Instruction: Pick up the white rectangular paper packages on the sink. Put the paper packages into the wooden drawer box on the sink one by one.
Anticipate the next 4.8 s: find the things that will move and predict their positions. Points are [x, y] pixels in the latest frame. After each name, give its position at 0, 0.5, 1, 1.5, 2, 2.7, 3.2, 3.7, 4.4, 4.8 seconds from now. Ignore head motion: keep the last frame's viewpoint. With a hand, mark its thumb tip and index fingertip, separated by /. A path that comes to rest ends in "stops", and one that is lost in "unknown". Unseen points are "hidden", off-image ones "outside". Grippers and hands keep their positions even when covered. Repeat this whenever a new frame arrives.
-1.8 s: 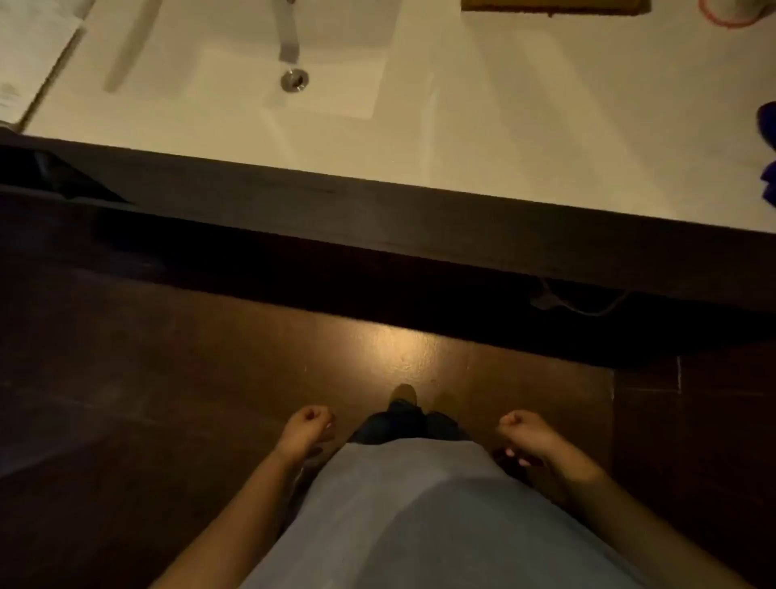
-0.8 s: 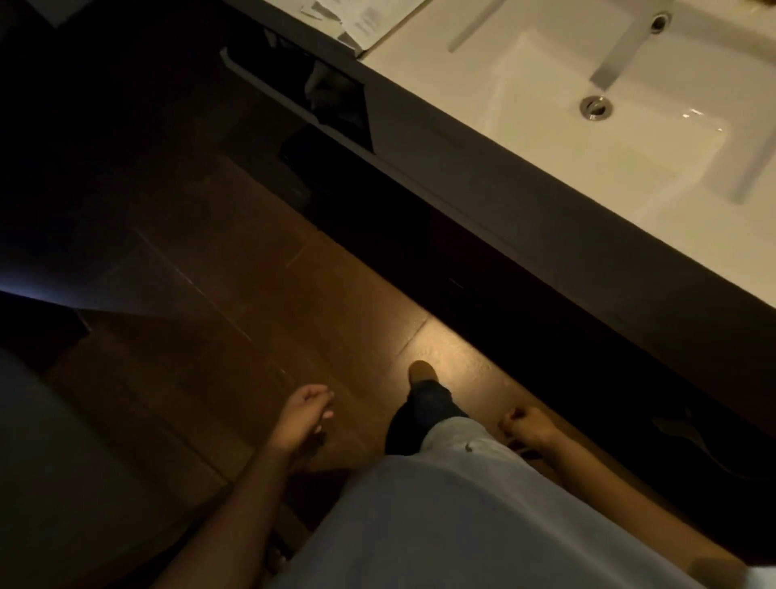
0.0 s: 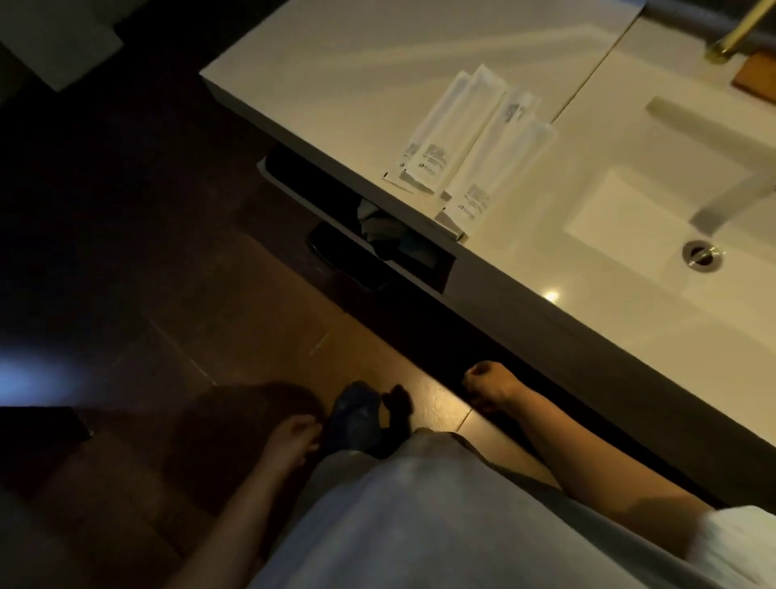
white paper toothbrush package: [426, 126] [426, 126] [426, 126] [426, 126] [433, 129] [432, 138] [444, 140] [497, 212] [424, 418] [477, 471]
white paper toothbrush package: [453, 129] [453, 129] [453, 129] [453, 129] [455, 135] [455, 138] [462, 144] [512, 231] [417, 437] [471, 492]
white paper toothbrush package: [487, 143] [487, 143] [487, 143] [487, 143] [485, 138] [495, 141] [512, 207] [541, 306] outside outside
white paper toothbrush package: [498, 175] [498, 175] [498, 175] [498, 175] [490, 166] [492, 174] [534, 170] [583, 293] outside outside
left hand: [317, 427]/[317, 422] [305, 281]/[307, 283] [374, 204]/[385, 196] [442, 127]/[419, 112] [445, 144]/[439, 120] [446, 141]/[430, 133] [440, 147]/[443, 143] [479, 222]/[482, 223] [406, 406]/[405, 413] [455, 458]/[454, 471]
right hand: [465, 381]/[465, 378] [430, 366]/[432, 371] [424, 260]/[428, 249] [475, 140]/[525, 128] [480, 152]/[502, 140] [497, 153]/[502, 153] [514, 185]/[518, 195] [541, 305]/[556, 296] outside outside

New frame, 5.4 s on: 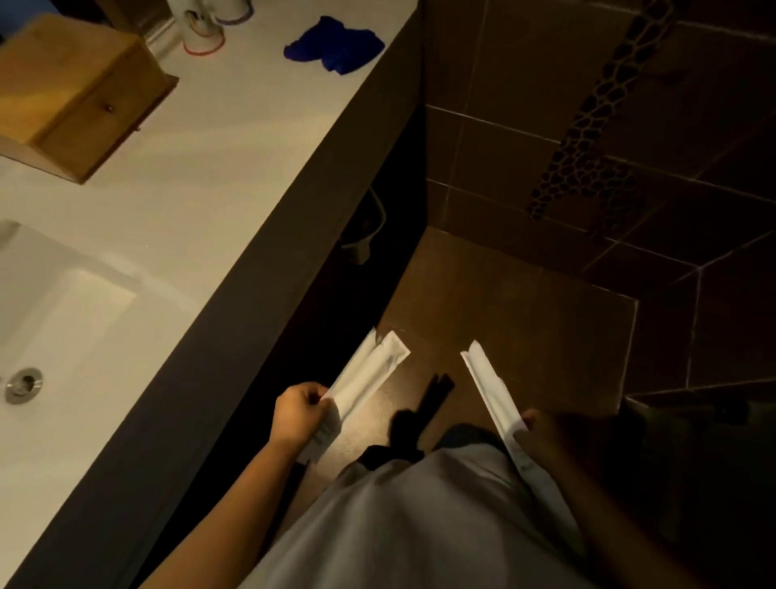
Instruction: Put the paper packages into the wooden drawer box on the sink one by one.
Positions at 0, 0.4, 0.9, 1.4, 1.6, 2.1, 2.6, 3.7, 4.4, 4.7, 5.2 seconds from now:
white paper toothbrush package: [338, 391] [350, 324] [337, 266] [233, 182] [207, 156] [195, 132] [188, 132] [256, 88] stops
white paper toothbrush package: [355, 393] [366, 317] [352, 245] [245, 154] [214, 131] [193, 109] [182, 110] [255, 68] stops
white paper toothbrush package: [513, 440] [480, 276] [408, 196] [289, 103] [245, 103] [223, 80] [188, 70] [234, 27] [244, 31] [247, 39] [247, 39]
white paper toothbrush package: [503, 410] [462, 268] [387, 199] [268, 88] [221, 93] [192, 86] [159, 96] [237, 65] [247, 64] stops
left hand: [326, 399]/[331, 403] [343, 338]/[355, 335] [343, 277]/[348, 265] [242, 176]/[247, 169] [214, 153]/[225, 147] [209, 99]/[200, 110] [183, 108]/[182, 115] [299, 104]/[277, 91] [259, 84]/[238, 76] [115, 84]/[90, 74] [75, 97]/[62, 72]
right hand: [512, 435]/[519, 425] [482, 277]/[479, 274] [411, 205]/[402, 199] [288, 112]/[275, 96] [240, 110]/[227, 103] [211, 96]/[202, 92] [179, 98]/[179, 94] [255, 53]/[248, 56] [261, 78]/[247, 69] [172, 119]/[145, 100] [103, 107]/[112, 108]

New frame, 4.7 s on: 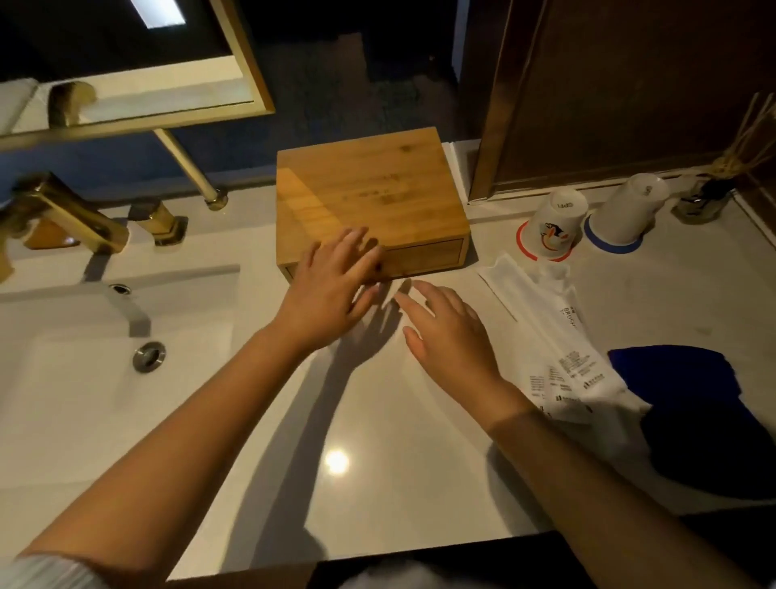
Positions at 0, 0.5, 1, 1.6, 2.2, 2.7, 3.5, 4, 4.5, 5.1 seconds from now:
white paper toothbrush package: [553, 325] [553, 325] [553, 325] [553, 325] [553, 325] [553, 325] [549, 330] [538, 319] [498, 259] [371, 316]
wooden box drawer with small knob: [382, 264] [373, 263] [377, 270] [384, 306] [383, 310] stops
left hand: [381, 285]/[379, 246] [349, 251]/[367, 218] [336, 249]/[364, 222] [335, 249]/[355, 226] [313, 266]/[338, 229] [307, 261]/[333, 233] [352, 394]/[356, 351] stops
right hand: [404, 333]/[401, 295] [366, 265]/[377, 264] [372, 274]/[372, 285] [387, 357]/[386, 371] [387, 364]/[385, 356] [384, 361]/[384, 353] [531, 341]/[546, 313] [549, 361]/[558, 350] [521, 257]/[507, 239] [388, 313]/[363, 293]

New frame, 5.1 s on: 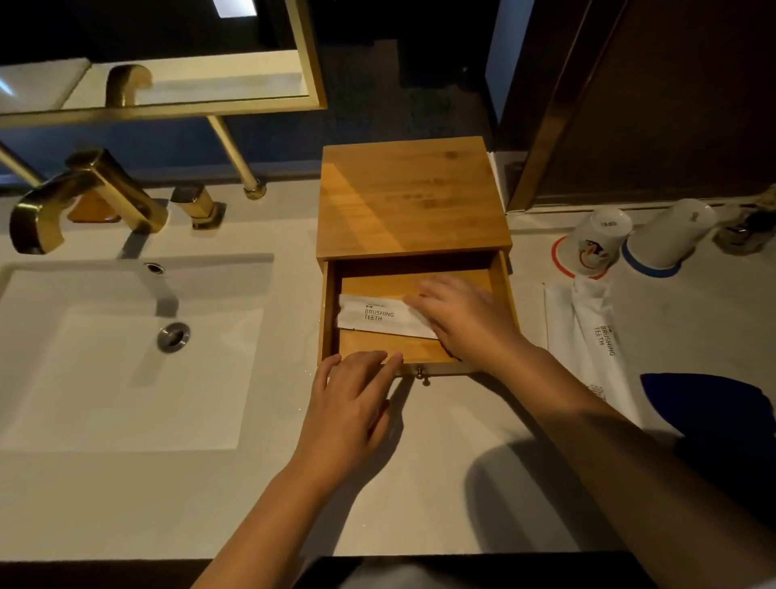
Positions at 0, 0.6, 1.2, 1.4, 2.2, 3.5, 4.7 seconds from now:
white paper toothbrush package: [607, 355] [607, 355] [607, 355] [607, 355] [605, 365] [509, 248] [414, 305]
white paper toothbrush package: [410, 318] [415, 295] [415, 282] [416, 273] [415, 266] stops
right hand: [427, 316]/[403, 294] [417, 317]/[404, 285] [402, 312]/[403, 283] [400, 307]/[404, 273] [582, 362]/[604, 335] [513, 223]/[515, 210] [435, 303]/[434, 303]

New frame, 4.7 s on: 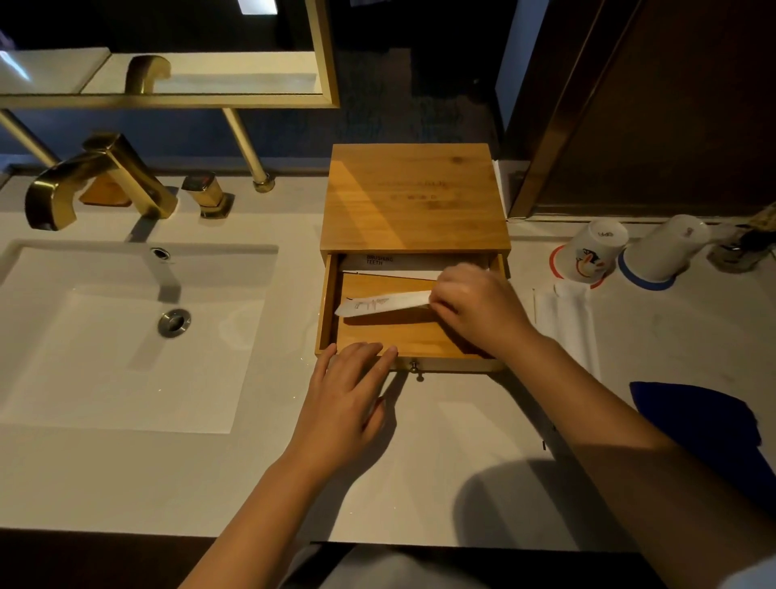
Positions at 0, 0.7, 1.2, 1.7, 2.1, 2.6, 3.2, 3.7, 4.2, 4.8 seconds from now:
white paper toothbrush package: [577, 342] [577, 342] [577, 342] [577, 342] [577, 342] [577, 342] [586, 366] [611, 363] [559, 309] [427, 305]
white paper toothbrush package: [412, 300] [411, 320] [415, 305] [416, 289] stops
right hand: [432, 300]/[431, 300] [418, 328]/[409, 317] [417, 340]/[415, 338] [424, 314]/[432, 299] [406, 309]/[414, 290] [420, 308]/[419, 294] [562, 378]/[586, 359] [606, 369]/[615, 382] [568, 340]/[569, 333] [453, 279]/[436, 280]

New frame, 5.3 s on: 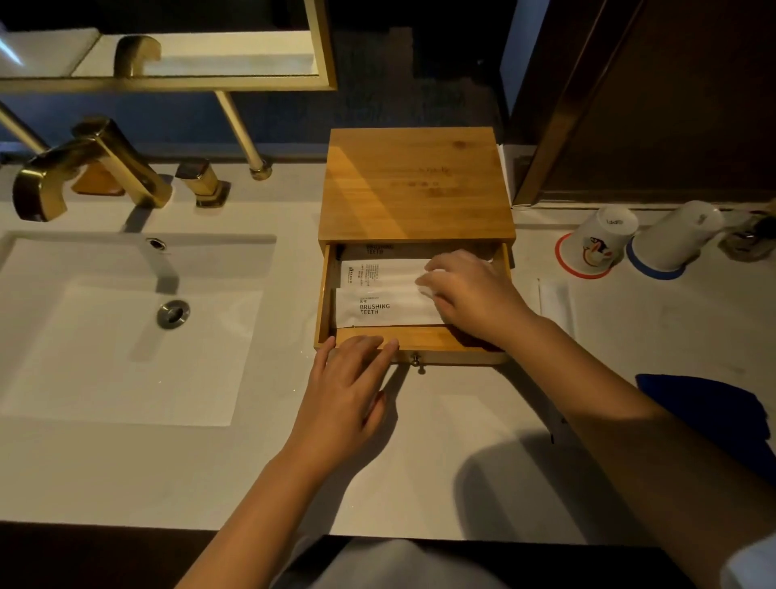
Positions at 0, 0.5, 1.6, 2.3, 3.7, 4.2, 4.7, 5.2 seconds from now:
white paper toothbrush package: [558, 318] [558, 318] [570, 364] [592, 326] [412, 329] stops
right hand: [431, 290]/[416, 278] [418, 331]/[420, 305] [532, 386]/[570, 375] [571, 352]/[578, 322] [443, 320]/[432, 323] [435, 325]/[449, 357] [438, 292]/[433, 288] [441, 274]/[433, 268]

